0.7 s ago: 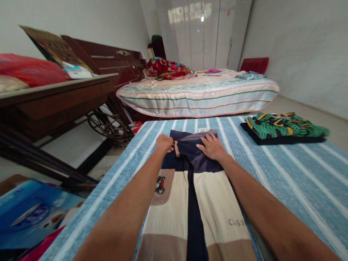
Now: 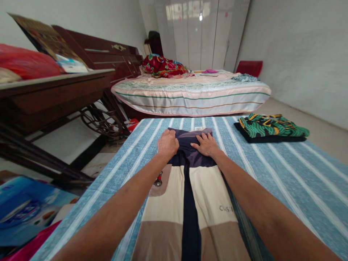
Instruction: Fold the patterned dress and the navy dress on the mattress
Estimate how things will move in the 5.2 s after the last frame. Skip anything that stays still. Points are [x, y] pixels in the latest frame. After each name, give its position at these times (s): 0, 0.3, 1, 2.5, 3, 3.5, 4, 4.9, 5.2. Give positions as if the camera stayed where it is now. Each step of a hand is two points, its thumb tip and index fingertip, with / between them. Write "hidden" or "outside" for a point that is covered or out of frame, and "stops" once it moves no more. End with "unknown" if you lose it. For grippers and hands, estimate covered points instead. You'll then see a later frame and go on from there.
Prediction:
navy, cream and tan garment: [188, 190] [190, 194] [188, 205] [191, 240] [192, 243] [194, 252] [192, 235] [192, 237] [191, 233]
left hand: [175, 139]/[175, 135] [189, 171]/[187, 172] [196, 198]/[194, 201] outside outside outside outside outside outside
right hand: [191, 143]/[197, 136] [194, 140]/[199, 132] [197, 154]/[200, 144] [201, 186]/[201, 174] outside outside outside outside outside

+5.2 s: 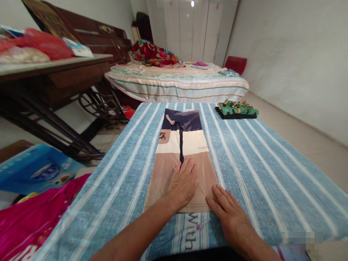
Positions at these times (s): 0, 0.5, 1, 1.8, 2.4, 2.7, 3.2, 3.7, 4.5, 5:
navy, cream and tan garment: [181, 153] [180, 153] [179, 151] [178, 147] [178, 146] [178, 145] [178, 146] [180, 149] [181, 153] [181, 153]
left hand: [197, 181]/[197, 168] [201, 184]/[194, 167] [197, 175]/[188, 159] [196, 172]/[188, 157] [190, 170]/[187, 155] [191, 170]/[187, 155] [193, 173]/[188, 155] [194, 171]/[190, 155] [203, 184]/[197, 165] [180, 172]/[181, 171]
right hand: [228, 218]/[208, 201] [195, 174]/[199, 160] [198, 176]/[199, 162] [187, 145]/[192, 136] [186, 133]/[181, 130] [183, 130]/[181, 132] [184, 129]/[181, 131] [184, 134]/[187, 127] [186, 147]/[188, 139] [187, 155]/[189, 146]

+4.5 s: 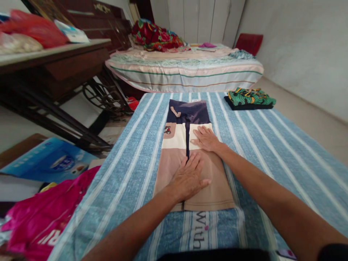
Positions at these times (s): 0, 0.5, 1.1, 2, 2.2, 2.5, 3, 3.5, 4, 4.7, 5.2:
navy, cream and tan garment: [188, 148] [188, 148] [188, 149] [187, 150] [187, 148] [186, 147] [184, 142] [184, 138] [184, 134] stops
left hand: [211, 182]/[204, 161] [186, 170]/[188, 167] [193, 183]/[190, 180] [182, 193]/[182, 191] [192, 187]/[192, 177] [199, 198]/[195, 173] [190, 165]/[191, 152] [205, 121]/[208, 123] [205, 117]/[206, 119] [204, 123]/[207, 127] [203, 123]/[207, 127]
right hand: [192, 142]/[194, 132] [193, 151]/[195, 140] [197, 162]/[196, 150] [196, 169]/[197, 155] [199, 174]/[200, 158] [204, 180]/[207, 160] [200, 159]/[202, 145] [193, 146]/[198, 135] [193, 147]/[197, 135] [193, 145]/[197, 136] [209, 134]/[211, 130]

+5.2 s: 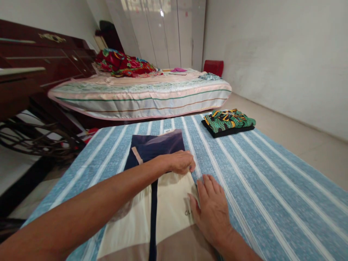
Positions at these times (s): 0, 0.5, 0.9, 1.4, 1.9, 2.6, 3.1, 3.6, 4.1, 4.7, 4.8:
navy, cream and tan garment: [154, 202] [154, 202] [154, 202] [155, 201] [154, 205] [157, 208] [156, 208] [158, 204] stops
left hand: [184, 170]/[191, 174] [183, 171]/[190, 175] [183, 172]/[189, 176] [184, 173]/[187, 175] [188, 175]/[190, 177] [187, 174]/[185, 163] [190, 173]/[186, 163] [192, 174]/[186, 163] [192, 174]/[189, 163] stops
right hand: [193, 195]/[196, 185] [196, 194]/[194, 198] [196, 193]/[194, 199] [196, 195]/[193, 199] [198, 199]/[196, 197] [198, 211]/[186, 193] [196, 208]/[185, 196] [187, 157]/[188, 163] [188, 157]/[188, 162] [186, 156]/[187, 158] [186, 156]/[186, 158]

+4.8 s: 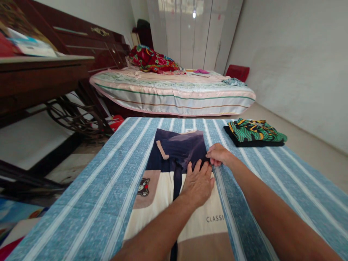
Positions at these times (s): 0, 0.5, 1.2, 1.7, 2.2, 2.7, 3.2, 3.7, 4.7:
navy, cream and tan garment: [177, 198] [177, 197] [178, 196] [177, 196] [176, 194] [175, 190] stops
left hand: [215, 178]/[212, 166] [214, 178]/[213, 167] [213, 177]/[213, 167] [214, 178]/[213, 166] [211, 177]/[208, 167] [203, 167]/[206, 164] [205, 159]/[207, 162] [203, 160]/[205, 163] [206, 161]/[208, 167]
right hand: [207, 157]/[208, 160] [204, 155]/[205, 156] [201, 137]/[202, 136] [202, 137]/[201, 137] [212, 164]/[214, 168] [211, 169]/[212, 169] [209, 169]/[210, 169] stops

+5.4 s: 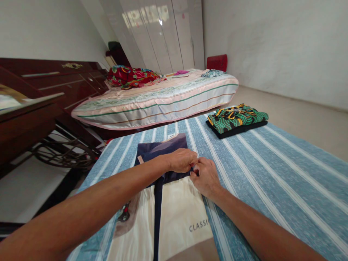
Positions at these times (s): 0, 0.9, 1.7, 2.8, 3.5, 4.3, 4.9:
left hand: [187, 166]/[189, 169] [186, 165]/[189, 168] [186, 164]/[190, 169] [186, 154]/[189, 152] [155, 185]/[154, 186] [177, 176]/[175, 174] [181, 173]/[185, 176]
right hand: [194, 172]/[194, 176] [194, 172]/[194, 175] [193, 170]/[192, 173] [192, 173]/[190, 170] [192, 174]/[190, 172] [191, 174]/[189, 172] [193, 173]/[190, 169]

